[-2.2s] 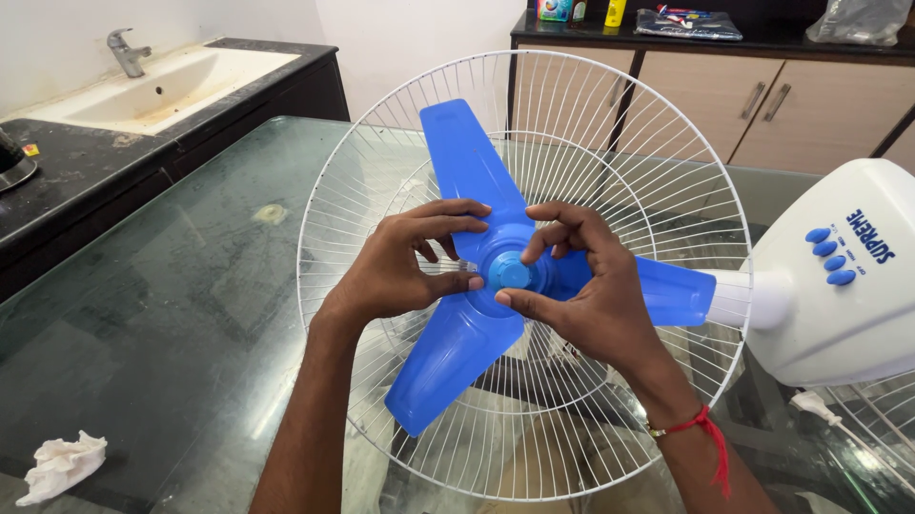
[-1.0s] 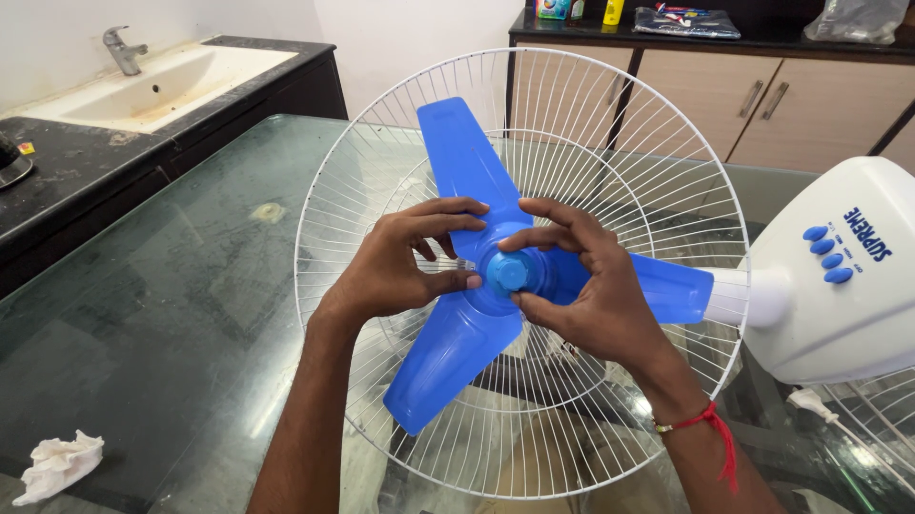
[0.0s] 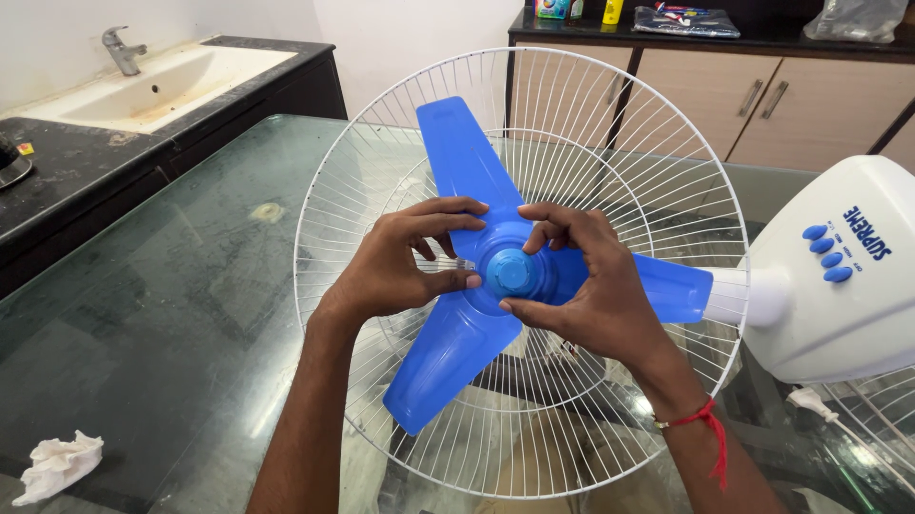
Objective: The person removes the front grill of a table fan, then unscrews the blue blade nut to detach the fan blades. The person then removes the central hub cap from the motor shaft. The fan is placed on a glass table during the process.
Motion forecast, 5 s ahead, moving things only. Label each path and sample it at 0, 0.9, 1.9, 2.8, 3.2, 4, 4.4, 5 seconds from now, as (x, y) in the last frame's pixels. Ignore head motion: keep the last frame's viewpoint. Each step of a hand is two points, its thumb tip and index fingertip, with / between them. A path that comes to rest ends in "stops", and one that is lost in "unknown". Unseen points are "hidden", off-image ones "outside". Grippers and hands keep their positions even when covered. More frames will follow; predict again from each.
left hand: (477, 293)/(485, 230) (477, 292)/(485, 227) (476, 292)/(485, 227) (476, 291)/(486, 227) (477, 291)/(487, 227) (495, 301)/(489, 228) (492, 285)/(486, 226) (494, 251)/(492, 230)
right hand: (508, 311)/(523, 214) (523, 307)/(541, 192) (535, 293)/(548, 196) (516, 303)/(503, 257) (508, 302)/(519, 264) (526, 301)/(540, 290) (525, 304)/(534, 292) (480, 304)/(497, 248)

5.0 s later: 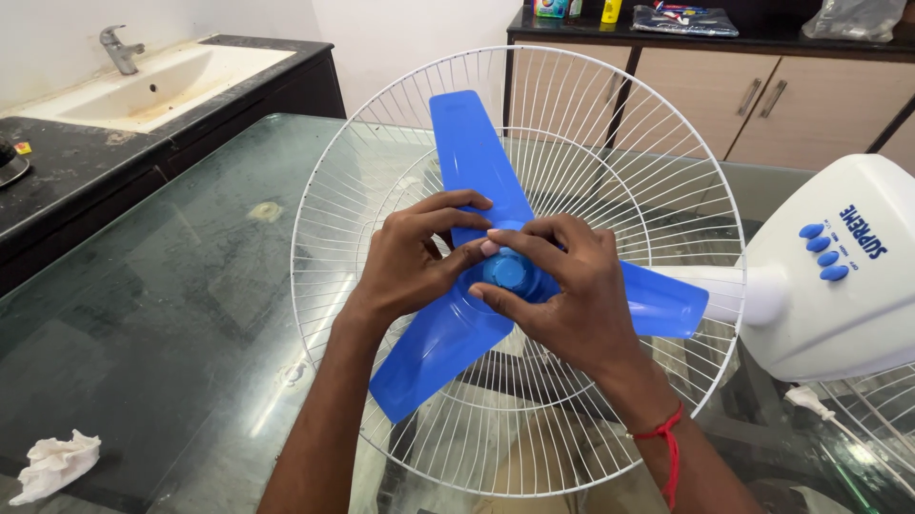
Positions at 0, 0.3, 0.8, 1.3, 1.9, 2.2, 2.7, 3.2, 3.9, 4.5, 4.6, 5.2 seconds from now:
blue blade nut: (506, 270) (501, 269) (502, 269) (502, 271) (502, 270) (504, 271) (501, 269) (501, 269) (506, 269) (529, 252) (540, 249) (668, 344)
left hand: (491, 249)/(489, 228) (474, 229)/(482, 223) (474, 233)/(480, 225) (476, 232)/(482, 224) (476, 236)/(480, 226) (475, 235)/(480, 226) (478, 238)/(483, 225) (477, 239)/(482, 226) (479, 237)/(483, 226) (483, 252)/(478, 233) (483, 254)/(479, 228) (519, 291)/(529, 272)
right hand: (477, 302)/(494, 246) (494, 300)/(515, 260) (507, 303)/(536, 292) (486, 301)/(495, 256) (499, 299)/(525, 273) (504, 303)/(532, 297) (492, 316)/(509, 305) (508, 310)/(491, 286) (486, 287)/(538, 274) (514, 272)/(557, 251) (531, 272)/(565, 241) (680, 370)/(666, 320)

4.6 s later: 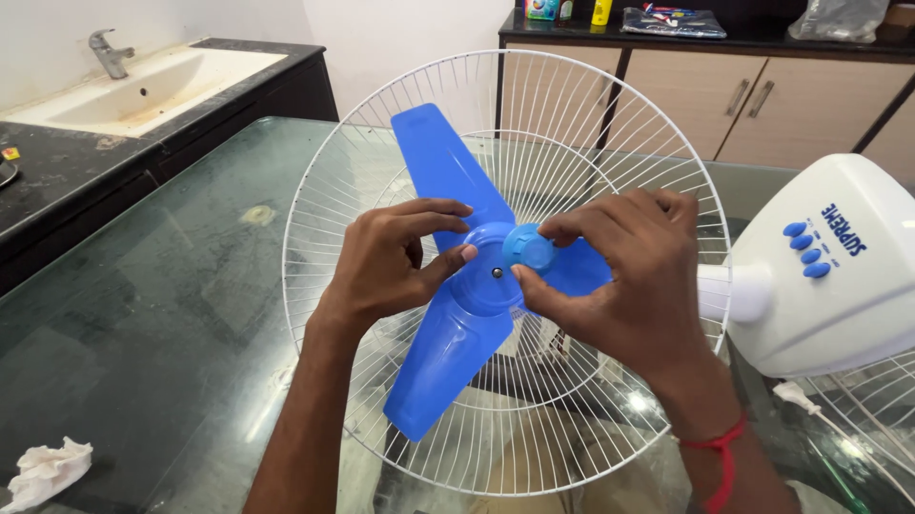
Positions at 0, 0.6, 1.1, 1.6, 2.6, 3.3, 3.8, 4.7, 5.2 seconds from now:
blue blade nut: (528, 250) (659, 344) (784, 425) (848, 495) outside (881, 513) outside stops
white power cord with plug: (846, 440) (846, 440) (846, 440) (846, 440) (846, 440) (846, 440) (846, 440) outside outside
left hand: (473, 255)/(468, 230) (508, 292)/(518, 273) (500, 291)/(512, 274) (506, 293)/(519, 262) (503, 292)/(511, 268) stops
right hand: (519, 273)/(552, 242) (666, 367)/(652, 319) (776, 447)/(769, 400) outside/(848, 485) outside outside/(892, 498) outside (910, 486)/(899, 473) outside

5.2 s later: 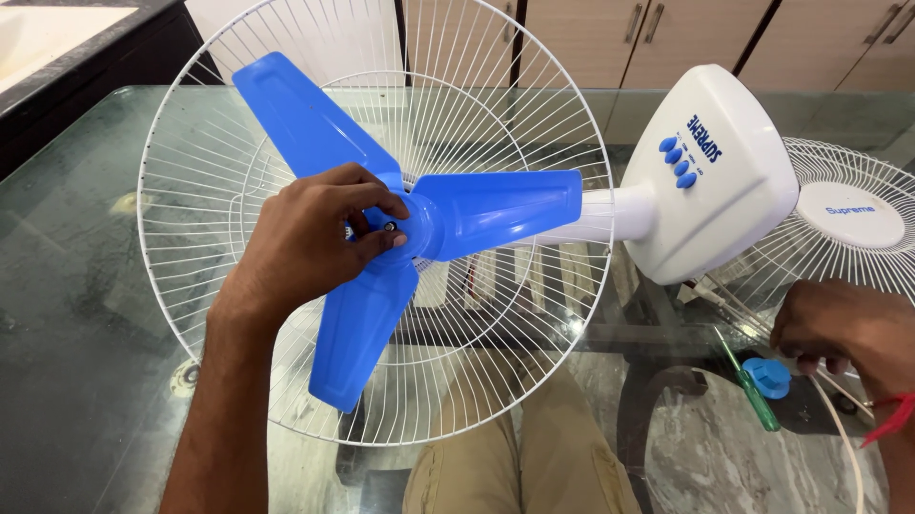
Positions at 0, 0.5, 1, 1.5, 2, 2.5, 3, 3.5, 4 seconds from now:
white power cord with plug: (789, 350) (780, 344) (762, 345) stops
left hand: (399, 244)/(401, 220) (401, 241)/(402, 220) (403, 242)/(405, 220) (368, 237)/(370, 206) (350, 252)/(307, 253) (370, 263)/(352, 245) (384, 260)/(356, 244) (378, 262)/(362, 236) (370, 263)/(354, 232)
right hand: (784, 336)/(785, 343) (754, 325)/(767, 321) (654, 337)/(663, 296) (483, 276)/(485, 225) (445, 225)/(459, 136) (407, 255)/(430, 157) (403, 245)/(432, 188) (401, 239)/(436, 189) (428, 204)/(434, 178)

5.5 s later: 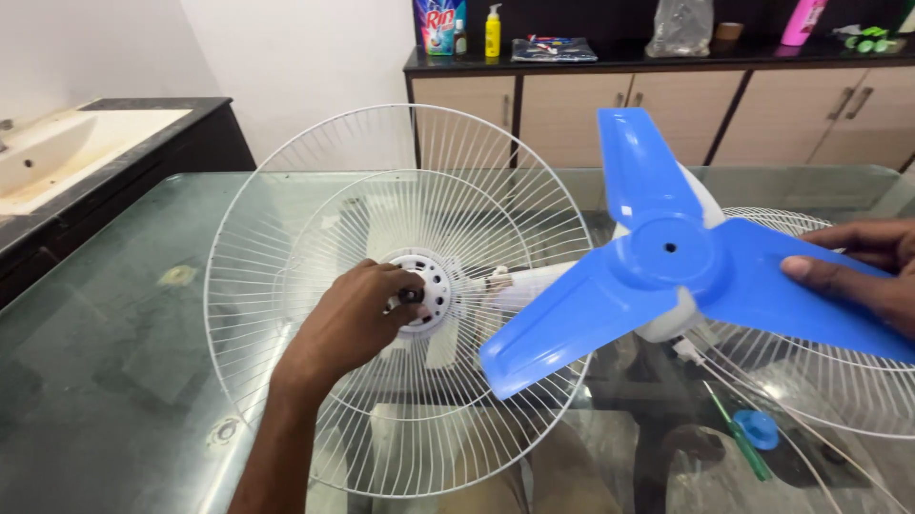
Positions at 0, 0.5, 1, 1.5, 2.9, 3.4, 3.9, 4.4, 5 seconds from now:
blue three-blade fan propeller: (669, 248) (804, 254) (913, 258) (819, 284) (766, 291) (766, 291) (766, 291) hidden hidden
left hand: (418, 313)/(419, 301) (420, 321)/(422, 297) (425, 324)/(422, 297) (428, 325)/(423, 294) (408, 309)/(413, 289) (403, 313)/(404, 286) (394, 322)/(397, 276) (396, 325)/(397, 273) (394, 331)/(399, 273)

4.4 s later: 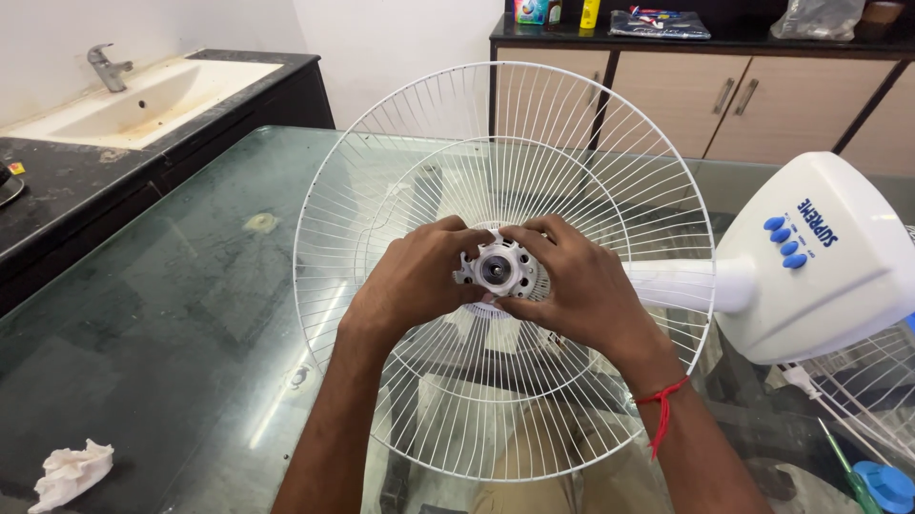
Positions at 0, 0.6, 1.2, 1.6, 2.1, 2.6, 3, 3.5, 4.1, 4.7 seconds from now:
right hand: (498, 310)/(506, 232) (496, 309)/(514, 250) (495, 312)/(518, 260) (497, 308)/(512, 261) (500, 307)/(510, 256) stops

